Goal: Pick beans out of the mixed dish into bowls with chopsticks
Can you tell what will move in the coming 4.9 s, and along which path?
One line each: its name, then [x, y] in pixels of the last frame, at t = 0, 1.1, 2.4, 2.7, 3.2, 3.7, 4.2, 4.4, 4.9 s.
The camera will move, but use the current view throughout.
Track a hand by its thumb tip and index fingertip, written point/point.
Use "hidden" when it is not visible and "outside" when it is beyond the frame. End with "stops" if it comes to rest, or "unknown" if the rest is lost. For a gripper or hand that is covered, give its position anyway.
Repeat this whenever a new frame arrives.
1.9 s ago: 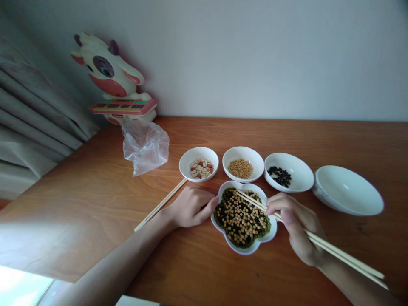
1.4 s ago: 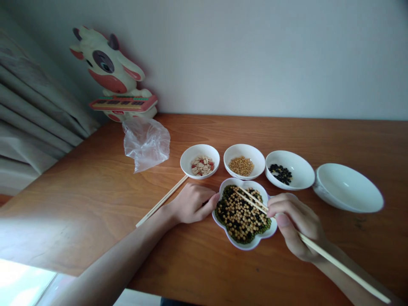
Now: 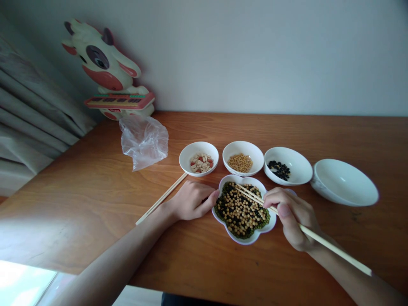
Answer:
pair of wooden chopsticks: [302, 229] [303, 229] [292, 230] [294, 231] [294, 227] [294, 229] [290, 229] [287, 228] [297, 230]
right hand: [277, 207]/[265, 210] [281, 205]/[266, 211] [267, 208]/[258, 211] [272, 212]/[259, 212] [272, 204]/[260, 211] [273, 210]/[259, 212] [264, 207]/[257, 210] [262, 205]/[258, 211] [273, 211]/[261, 214]

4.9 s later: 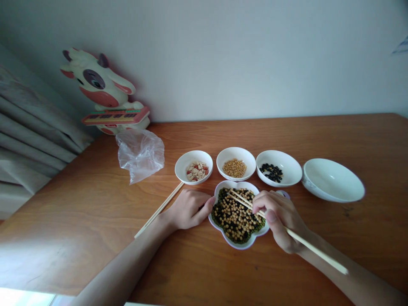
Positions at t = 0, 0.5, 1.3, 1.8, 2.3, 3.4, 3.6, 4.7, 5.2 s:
pair of wooden chopsticks: [288, 230] [302, 188] [293, 214] [302, 206] [308, 199] [301, 218] [308, 213] [285, 224] [283, 223]
right hand: [264, 213]/[256, 217] [282, 169]/[268, 197] [268, 195]/[260, 217] [308, 183]/[278, 207] [324, 176]/[281, 198] [285, 198]/[264, 217] [336, 197]/[284, 207] [268, 208]/[251, 219] [265, 205]/[251, 219]

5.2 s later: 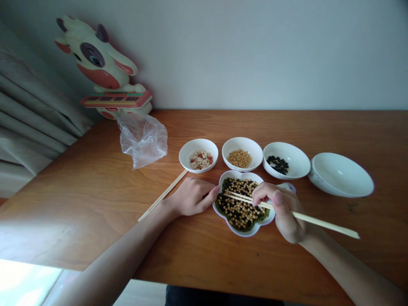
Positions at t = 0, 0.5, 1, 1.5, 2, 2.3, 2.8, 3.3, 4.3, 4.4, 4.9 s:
pair of wooden chopsticks: [292, 213] [294, 215] [324, 201] [297, 211] [293, 210] [295, 212] [301, 210] [304, 210] [311, 209] [307, 207] [298, 211]
right hand: [274, 195]/[257, 209] [275, 196]/[258, 210] [361, 192]/[297, 189] [285, 194]/[260, 209] [275, 193]/[258, 208] [278, 193]/[259, 209] [282, 190]/[264, 207] [284, 190]/[265, 207] [295, 188]/[270, 206] [292, 186]/[268, 206] [280, 193]/[262, 207]

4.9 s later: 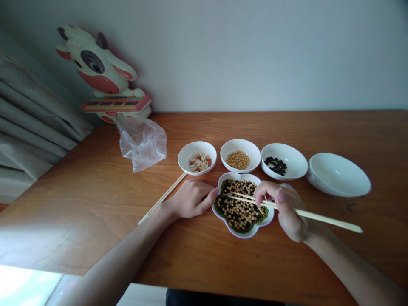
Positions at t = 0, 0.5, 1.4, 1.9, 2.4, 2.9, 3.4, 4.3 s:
right hand: [277, 194]/[260, 208] [269, 196]/[260, 209] [274, 192]/[260, 207] [267, 192]/[257, 206] [270, 192]/[257, 207] [275, 192]/[260, 208] [279, 192]/[260, 206] [274, 197]/[258, 209]

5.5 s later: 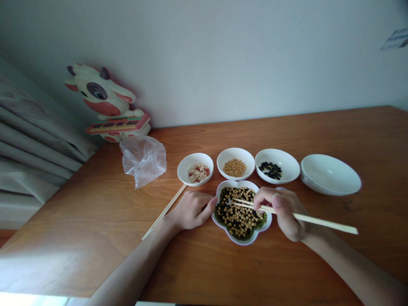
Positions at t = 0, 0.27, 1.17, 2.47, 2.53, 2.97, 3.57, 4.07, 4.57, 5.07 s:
pair of wooden chopsticks: [295, 216] [293, 213] [292, 211] [293, 211] [292, 213] [283, 214] [284, 212] [304, 216] [304, 205] [285, 213]
right hand: [273, 199]/[259, 214] [272, 196]/[259, 214] [269, 195]/[257, 213] [276, 192]/[258, 213] [273, 193]/[255, 212] [262, 196]/[249, 213] [261, 194]/[250, 212] [323, 198]/[276, 212] [294, 183]/[264, 200] [264, 194]/[252, 211]

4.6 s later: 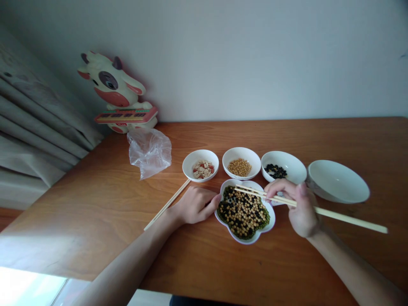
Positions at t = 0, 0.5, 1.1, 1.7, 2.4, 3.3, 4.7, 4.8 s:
pair of wooden chopsticks: [310, 208] [290, 215] [315, 216] [324, 205] [289, 213] [291, 209] [290, 212] [292, 213]
right hand: [302, 186]/[269, 201] [270, 195]/[256, 211] [334, 200]/[281, 210] [324, 179]/[280, 196] [270, 193]/[256, 209] [272, 189]/[257, 207] [274, 192]/[256, 209] [275, 192]/[257, 209]

